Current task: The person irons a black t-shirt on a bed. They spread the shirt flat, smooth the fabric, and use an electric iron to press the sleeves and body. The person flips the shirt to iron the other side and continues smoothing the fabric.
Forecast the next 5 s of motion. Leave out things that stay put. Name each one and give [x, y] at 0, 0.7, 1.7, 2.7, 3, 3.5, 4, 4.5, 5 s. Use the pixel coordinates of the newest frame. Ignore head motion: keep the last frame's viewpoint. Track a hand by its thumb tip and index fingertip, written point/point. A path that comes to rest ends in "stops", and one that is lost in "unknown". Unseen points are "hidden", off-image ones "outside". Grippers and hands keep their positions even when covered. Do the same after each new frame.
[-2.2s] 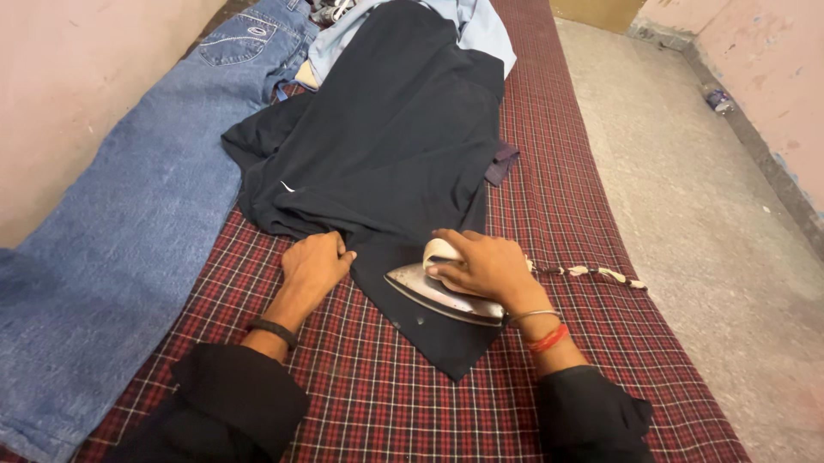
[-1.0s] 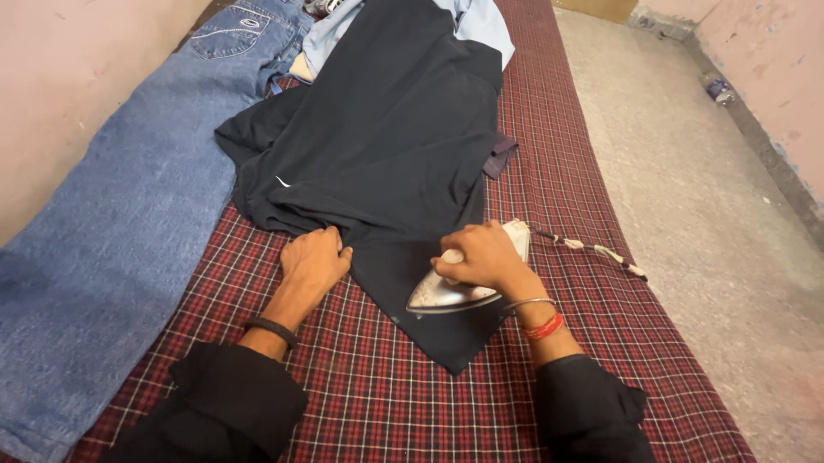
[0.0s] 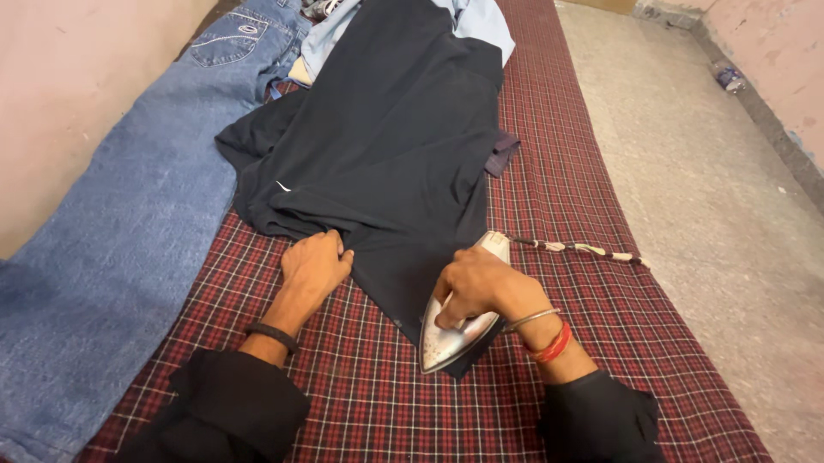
white electric iron: [461, 306] [465, 299] [474, 273] [460, 272] [458, 262] [434, 264] [435, 262] [450, 257] [469, 258]
right hand: [448, 321]/[454, 307] [457, 317]/[455, 299] [437, 259]/[452, 256] [470, 258]/[472, 234] [464, 246]/[474, 224] [439, 248]/[453, 225] [446, 244]/[452, 222] [458, 239]/[471, 218] [481, 240]/[483, 219]

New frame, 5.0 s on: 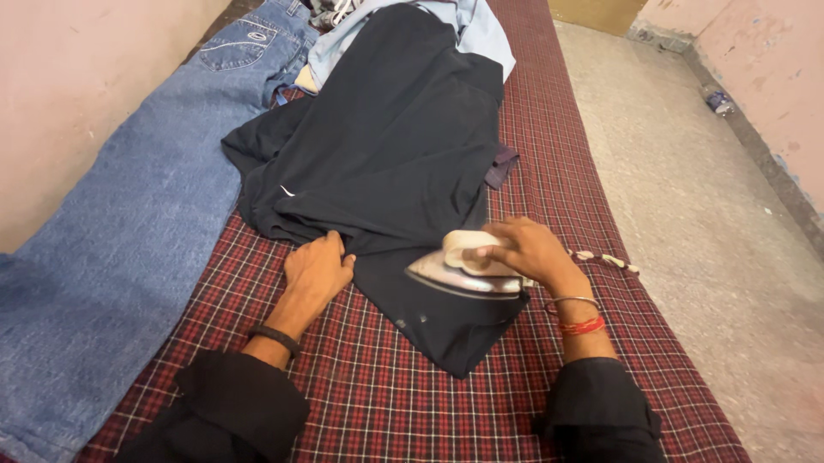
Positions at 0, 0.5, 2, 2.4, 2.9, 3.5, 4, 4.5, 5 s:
white electric iron: [471, 266] [461, 271] [458, 279] [455, 280] [456, 279] [443, 277] [421, 284] [417, 282] [425, 287]
left hand: [354, 254]/[337, 247] [473, 386]/[464, 335] [354, 257]/[342, 257] [359, 258]/[347, 250] [363, 253]/[348, 254] [347, 255]/[336, 245] stops
right hand: [485, 249]/[487, 228] [472, 256]/[459, 234] [430, 278]/[470, 251] [426, 278]/[470, 248] [425, 276]/[469, 244] [421, 263]/[459, 235] [414, 264]/[445, 252] [416, 260]/[447, 258] [430, 271]/[449, 253]

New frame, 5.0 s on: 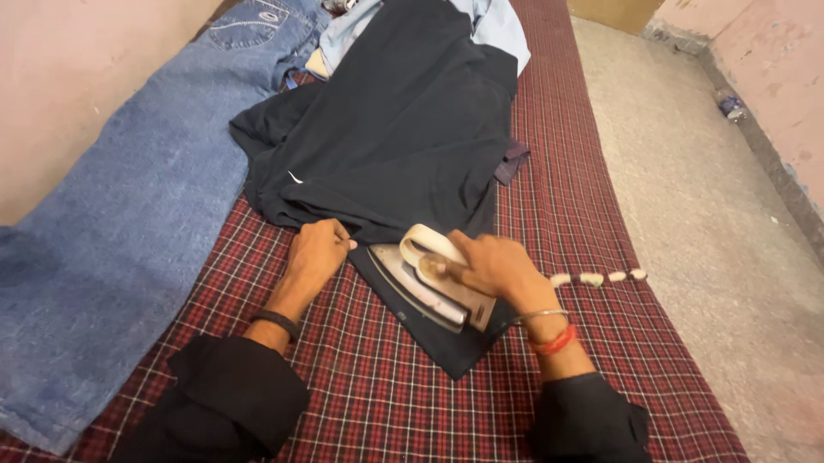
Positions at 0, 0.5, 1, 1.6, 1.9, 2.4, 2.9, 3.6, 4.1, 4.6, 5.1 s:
white electric iron: [433, 279] [416, 286] [419, 290] [419, 292] [419, 289] [419, 288] [432, 291] [474, 283] [503, 285] [528, 287] [525, 285]
left hand: [354, 241]/[344, 239] [353, 237]/[343, 241] [350, 237]/[342, 240] [349, 237]/[341, 239] [351, 237]/[343, 240] [352, 236]/[344, 239] [351, 236]/[343, 239] [350, 239]/[343, 242] [351, 239]/[343, 242] [355, 238]/[344, 235] [464, 375]/[455, 348]
right hand: [439, 263]/[458, 246] [419, 273]/[440, 259] [424, 280]/[435, 262] [426, 282]/[436, 267] [424, 276]/[435, 266] [431, 273]/[436, 259] [442, 277]/[452, 268] [485, 270]/[491, 262] [497, 271]/[514, 265] [528, 274]/[542, 271] [541, 277]/[536, 266]

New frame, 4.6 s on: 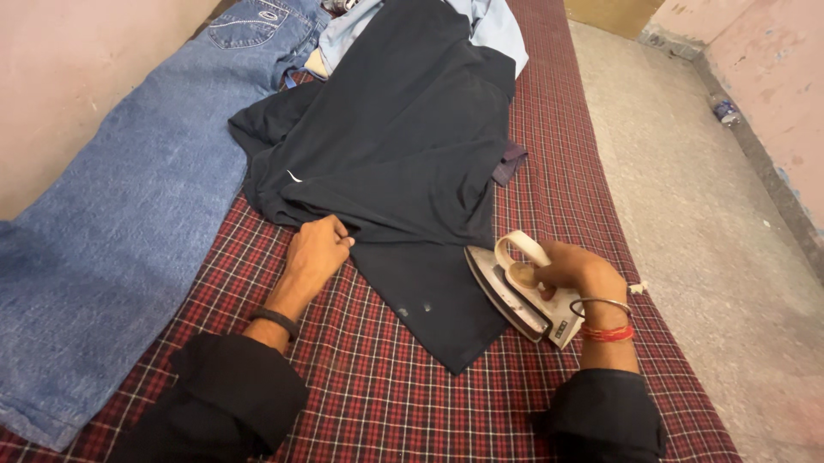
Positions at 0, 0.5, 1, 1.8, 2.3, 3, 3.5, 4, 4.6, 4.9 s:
white electric iron: [525, 288] [523, 286] [512, 285] [505, 281] [524, 280] [493, 279] [470, 301] [477, 289] [466, 305] [477, 284]
left hand: [353, 238]/[341, 235] [461, 375]/[453, 349] [450, 377]/[444, 363] [408, 300]/[382, 242] [411, 320]/[376, 237] stops
right hand: [525, 275]/[539, 272] [538, 278]/[533, 267] [516, 276]/[512, 261] [510, 269]/[508, 254] [528, 268]/[528, 253] [510, 252]/[498, 241] [480, 278]/[470, 265] [491, 256]/[486, 251] [483, 265]/[469, 264] [490, 253]/[476, 246]

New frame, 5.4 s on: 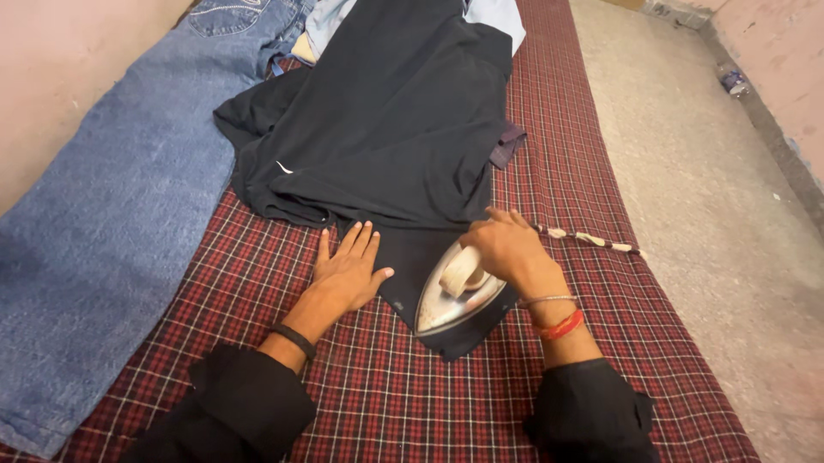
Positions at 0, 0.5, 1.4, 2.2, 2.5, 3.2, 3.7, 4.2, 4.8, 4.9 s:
white electric iron: [462, 286] [458, 277] [461, 279] [446, 288] [492, 262] [621, 178] [589, 192] [607, 187] [613, 178] [613, 178]
left hand: [391, 270]/[374, 233] [400, 296]/[372, 234] [387, 287]/[371, 235] [377, 264]/[373, 236] [376, 266]/[373, 238] [375, 263]/[372, 235] [376, 263]/[373, 235] [377, 262]/[373, 234] [375, 255]/[371, 231] [373, 247]/[366, 227]
right hand: [473, 268]/[462, 245] [470, 273]/[470, 240] [469, 269]/[466, 233] [457, 278]/[454, 247] [501, 240]/[502, 225] [602, 203]/[614, 197] [572, 228]/[584, 215] [571, 229]/[586, 215] [570, 256]/[603, 238] [550, 253]/[568, 234]

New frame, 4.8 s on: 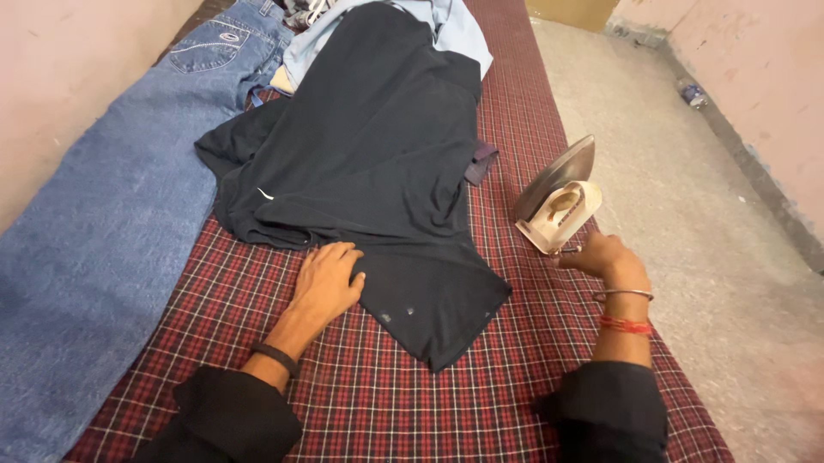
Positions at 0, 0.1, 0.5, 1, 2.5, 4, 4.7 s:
black t-shirt: [364, 162] [364, 162] [364, 162] [364, 162] [365, 171] [421, 251] outside
left hand: [361, 274]/[356, 251] [359, 266]/[351, 247] [352, 263]/[333, 248] [352, 248]/[344, 250] [326, 253]/[293, 195] [291, 199]/[303, 210] unknown
right hand: [551, 264]/[582, 245] [530, 262]/[546, 243] [357, 349]/[350, 293] [368, 316]/[350, 289] [518, 253]/[547, 256] [554, 334]/[536, 327] outside

